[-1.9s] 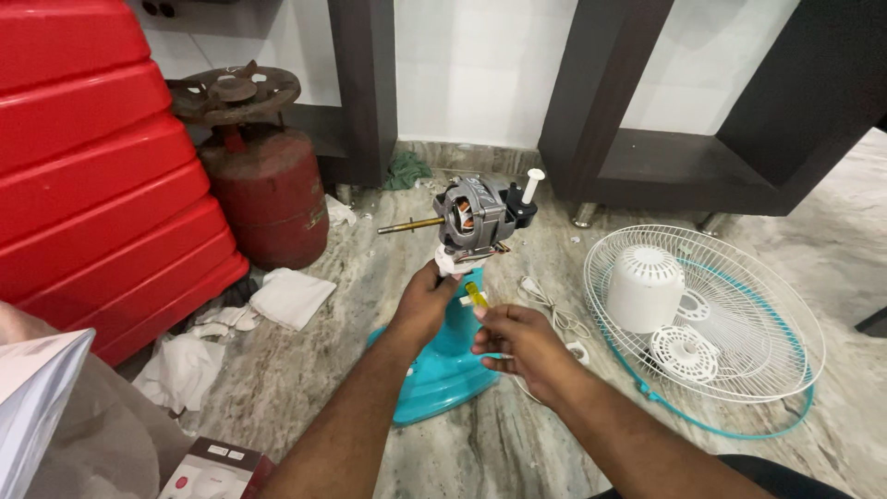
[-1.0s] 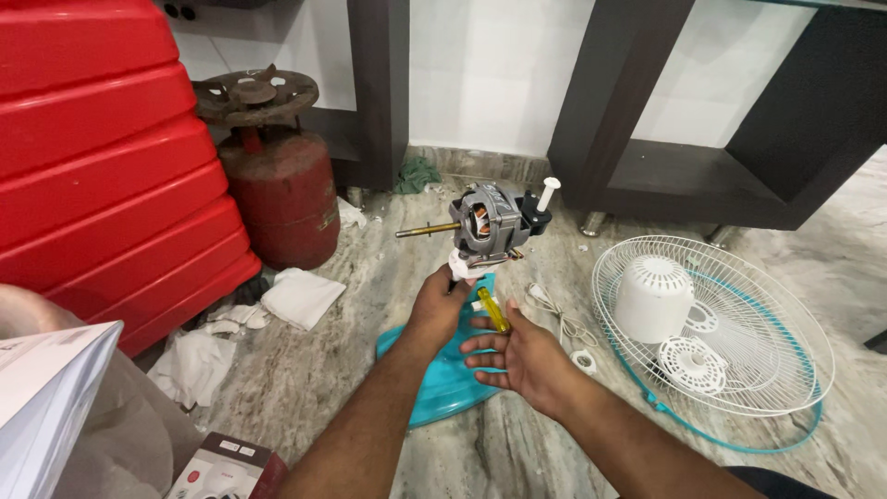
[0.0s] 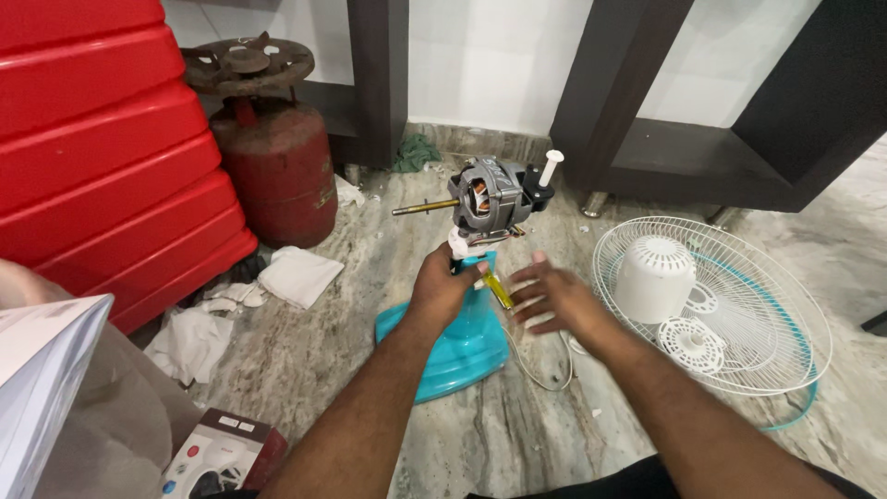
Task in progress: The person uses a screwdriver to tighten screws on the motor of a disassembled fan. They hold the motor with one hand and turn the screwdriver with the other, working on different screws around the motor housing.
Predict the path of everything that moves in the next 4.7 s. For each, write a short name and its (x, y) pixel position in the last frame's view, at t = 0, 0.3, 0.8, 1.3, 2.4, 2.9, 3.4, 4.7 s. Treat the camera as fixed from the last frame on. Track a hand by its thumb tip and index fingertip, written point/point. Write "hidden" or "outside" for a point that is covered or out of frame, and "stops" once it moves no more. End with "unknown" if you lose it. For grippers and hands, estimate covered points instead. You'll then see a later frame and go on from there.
left hand: (486, 266)/(475, 247) (485, 266)/(473, 251) (486, 265)/(477, 249) (485, 265)/(476, 249) (479, 257)/(476, 248) (478, 259)/(470, 237) (478, 261)/(470, 237) (470, 242)/(459, 225)
right hand: (540, 259)/(517, 283) (550, 426)/(553, 421) (530, 286)/(498, 309) (498, 292)/(501, 290) (488, 302)/(504, 289) (491, 301)/(504, 287) (495, 296)/(490, 292) (501, 288)/(495, 305)

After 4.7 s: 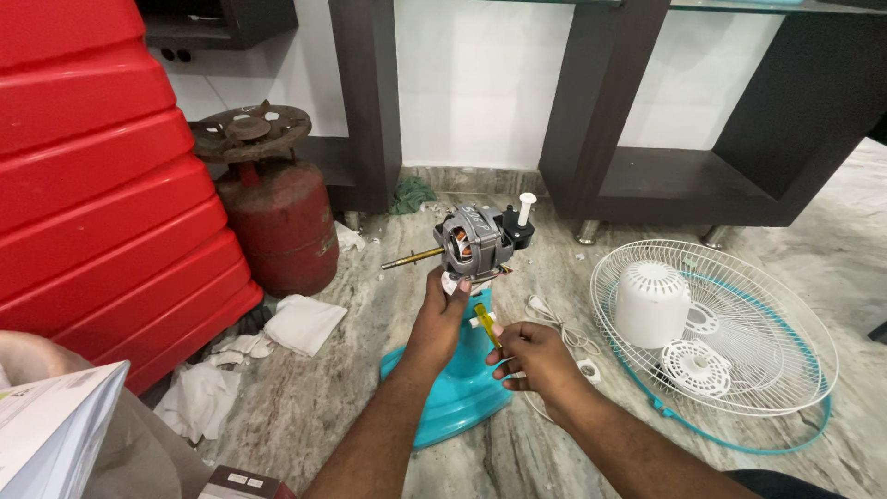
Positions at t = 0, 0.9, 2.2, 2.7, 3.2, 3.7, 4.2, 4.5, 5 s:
yellow-handled screwdriver: (486, 323) (491, 326) (490, 324) (491, 320) (488, 328) (489, 322) (488, 325) (492, 337) (485, 353)
right hand: (497, 327)/(493, 343) (503, 327)/(486, 344) (504, 330)/(485, 345) (502, 327)/(491, 338) (501, 333)/(494, 336) (496, 336)/(494, 346) (492, 343)/(496, 347) (498, 337)/(485, 341) (485, 366)/(485, 365)

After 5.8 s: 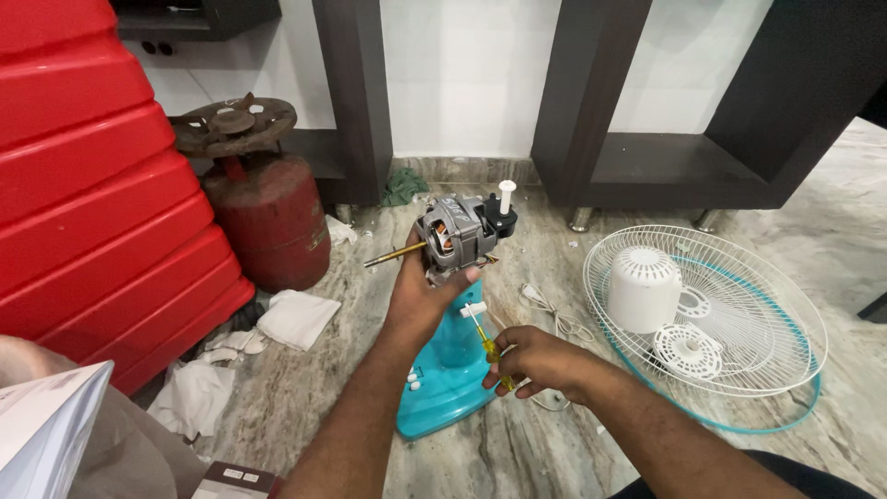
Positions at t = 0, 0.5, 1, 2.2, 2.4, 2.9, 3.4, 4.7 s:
yellow-handled screwdriver: (489, 347) (495, 335) (489, 315) (484, 326) stops
left hand: (474, 273)/(442, 224) (461, 265)/(420, 218) (461, 266)/(417, 222) (459, 266)/(416, 220) (456, 267)/(413, 222) (443, 278)/(399, 232) (400, 268)/(387, 230) (466, 277)/(410, 206)
right hand: (497, 369)/(491, 364) (499, 360)/(497, 353) (495, 339)/(494, 332) (487, 330)/(471, 280) (489, 332)/(470, 285) (491, 332)/(467, 283) stops

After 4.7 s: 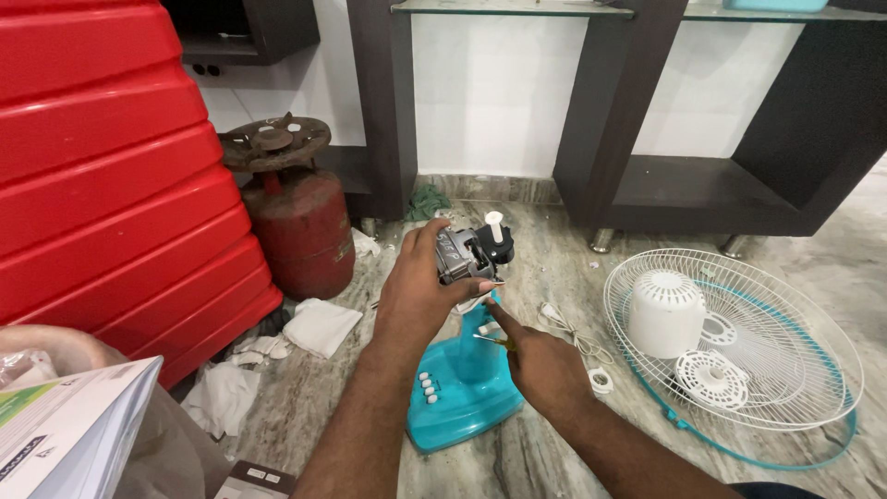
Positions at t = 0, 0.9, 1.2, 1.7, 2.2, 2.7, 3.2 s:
teal table fan with exposed motor: (466, 268) (469, 262) (483, 255) (492, 257) (485, 258) stops
left hand: (490, 291)/(438, 220) (494, 283)/(442, 214) (515, 274)/(470, 207) (516, 244)/(477, 199) (503, 250)/(466, 217) (493, 250)/(474, 214) (476, 253)/(466, 215)

